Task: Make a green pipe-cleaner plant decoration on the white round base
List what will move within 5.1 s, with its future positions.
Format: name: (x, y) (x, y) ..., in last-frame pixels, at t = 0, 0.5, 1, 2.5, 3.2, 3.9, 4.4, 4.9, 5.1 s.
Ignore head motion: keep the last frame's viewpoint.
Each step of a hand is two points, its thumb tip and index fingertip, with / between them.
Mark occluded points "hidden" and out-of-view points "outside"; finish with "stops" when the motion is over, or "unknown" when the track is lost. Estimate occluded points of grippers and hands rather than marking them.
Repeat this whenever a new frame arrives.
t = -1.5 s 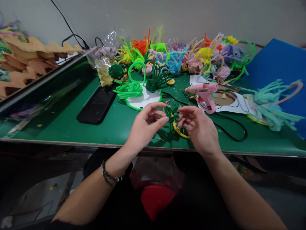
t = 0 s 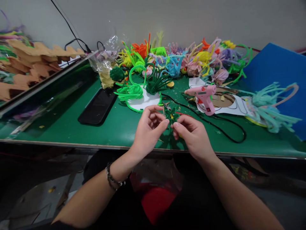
dark green pipe-cleaner leaf sprig: (171, 116) (172, 115) (171, 117) (174, 119) (175, 120) (173, 123) (171, 125) stops
left hand: (168, 121)/(163, 111) (169, 121)/(162, 112) (170, 122)/(164, 112) (172, 126)/(174, 115) (173, 126)/(175, 115) (171, 122)/(173, 122) (170, 122)/(170, 123) (171, 124)/(171, 124) (171, 125)/(171, 125)
right hand: (172, 124)/(176, 130) (171, 125)/(175, 126) (173, 125)/(171, 121) (178, 122)/(177, 118) (180, 123)/(178, 120) (177, 126)/(174, 125) (174, 127)/(172, 125) (175, 126)/(174, 127) (175, 126)/(174, 127)

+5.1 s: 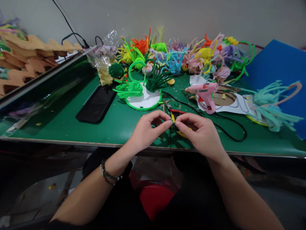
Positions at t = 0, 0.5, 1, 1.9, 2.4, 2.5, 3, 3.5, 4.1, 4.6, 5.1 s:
dark green pipe-cleaner leaf sprig: (173, 125) (173, 125) (173, 125) (175, 121) (172, 120) (172, 120) (168, 113) (160, 111) (151, 108) (145, 100) (147, 101)
left hand: (171, 123)/(171, 124) (172, 123)/(171, 126) (172, 122)/(171, 126) (174, 124)/(172, 123) (170, 117)/(170, 122) (169, 117)/(168, 122) (163, 115)/(163, 115) (156, 110)/(156, 114) (146, 107)/(148, 111) (144, 104)/(141, 106) (149, 101)/(143, 107)
right hand: (176, 124)/(174, 125) (175, 122)/(175, 125) (176, 123)/(176, 125) (178, 118)/(179, 120) (174, 122)/(175, 124) (175, 120)/(174, 122) (178, 119)/(176, 118) (177, 127)/(165, 128) (175, 129)/(164, 132) (172, 130)/(167, 134) (189, 117)/(178, 113)

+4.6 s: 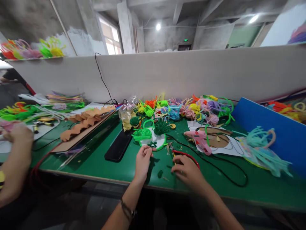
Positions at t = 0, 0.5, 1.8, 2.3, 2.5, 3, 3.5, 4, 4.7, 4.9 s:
dark green pipe-cleaner leaf sprig: (153, 146) (155, 135) (172, 116) (173, 120) (172, 121) (165, 124) (157, 126) (159, 128) (163, 127) (166, 130)
dark green pipe-cleaner stem: hidden hidden (184, 135) (183, 137) (183, 138) (178, 140) (174, 142) (174, 142) (173, 146) (176, 151)
left hand: (152, 149)/(150, 150) (156, 147)/(152, 150) (167, 126)/(164, 129) (169, 129)/(165, 132) (167, 130)/(164, 133) (162, 130)/(160, 133) (153, 131)/(150, 133) (157, 133)/(153, 134) (159, 135)/(157, 136) (161, 137)/(159, 138)
right hand: (174, 171)/(171, 174) (184, 160)/(176, 156) (181, 131)/(178, 135) (179, 133)/(176, 136) (177, 134)/(175, 137) (173, 137)/(171, 141) (171, 140)/(168, 143) (170, 141)/(167, 143) (171, 148)/(169, 147) (172, 158)/(169, 157)

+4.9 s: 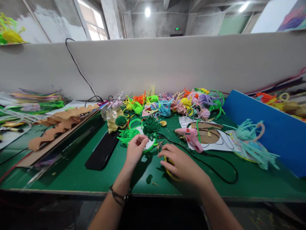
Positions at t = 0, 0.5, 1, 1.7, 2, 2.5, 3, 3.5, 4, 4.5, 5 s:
dark green pipe-cleaner leaf sprig: (151, 134) (157, 139) (159, 140) (159, 140) (159, 140) (159, 140) hidden hidden hidden (166, 131) (169, 127)
dark green pipe-cleaner stem: (165, 153) (172, 166) (174, 165) (168, 156) (166, 153) (160, 149) (169, 155) (174, 145) (180, 147) (180, 149) (177, 151)
left hand: (148, 139)/(147, 140) (154, 147)/(156, 145) (151, 152)/(153, 154) (156, 151)/(163, 151) (166, 150)/(172, 152) (145, 136)/(149, 148) (163, 142)/(162, 156) (166, 144)/(168, 142) (164, 137)/(163, 137) (163, 134)/(165, 135) (168, 126)/(165, 131)
right hand: (161, 162)/(158, 160) (177, 166)/(174, 167) (177, 162)/(175, 164) (172, 156)/(171, 159) (166, 157)/(162, 159) (170, 156)/(165, 162) (165, 164)/(160, 155) (181, 149)/(174, 148) (185, 151)/(179, 149) (183, 152)/(178, 151) (181, 154)/(176, 153)

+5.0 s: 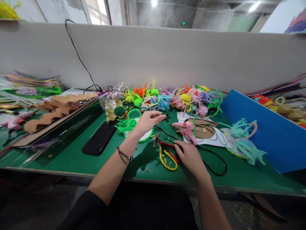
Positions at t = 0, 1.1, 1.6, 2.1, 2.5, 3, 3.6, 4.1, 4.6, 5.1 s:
dark green pipe-cleaner leaf sprig: (167, 118) (165, 118) (160, 111) (165, 116) (167, 117) (167, 118) (168, 118) (168, 119) (167, 119) (157, 118)
pink hot glue gun: (186, 129) (186, 128) (200, 120) (206, 128) (211, 128) (210, 128) (209, 128) (208, 128) (201, 127) (188, 130)
left hand: (166, 116)/(163, 121) (160, 118)/(163, 119) (155, 111)/(156, 114) (161, 116)/(159, 118) (164, 117)/(161, 119) (165, 117)/(161, 120) (165, 118)/(162, 121) (166, 118)/(162, 122) (165, 119)/(161, 124) (157, 118)/(153, 122)
right hand: (176, 145)/(171, 144) (185, 137)/(185, 133) (190, 126)/(193, 131) (189, 130)/(197, 136) (196, 132)/(203, 137) (197, 134)/(204, 140) (199, 136)/(204, 143) (199, 135)/(204, 142) (192, 131)/(198, 136) (187, 135)/(188, 128)

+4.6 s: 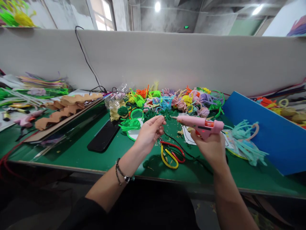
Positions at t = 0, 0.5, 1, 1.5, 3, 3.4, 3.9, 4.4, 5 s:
dark green pipe-cleaner leaf sprig: (168, 118) (159, 117) (151, 121) (151, 124) (165, 136) (166, 129) (166, 128) (167, 127) (167, 125)
dark green pipe-cleaner stem: hidden hidden hidden hidden (185, 144) (182, 134) (182, 134) (183, 133) (182, 131)
pink hot glue gun: (201, 126) (189, 130) (178, 139) stops
left hand: (167, 117)/(163, 122) (159, 117)/(155, 121) (151, 124)/(146, 128) (150, 128)/(146, 131) (165, 139)/(159, 144) (165, 131)/(160, 137) (164, 130)/(159, 136) (165, 128)/(161, 133) (166, 126)/(162, 131)
right hand: (192, 130)/(198, 135) (188, 135)/(189, 128) (169, 148)/(165, 148) (171, 148)/(170, 148) (179, 142)/(178, 143) (177, 134)/(176, 134) (177, 133)/(176, 134) (176, 132)/(176, 133) (175, 129)/(175, 130)

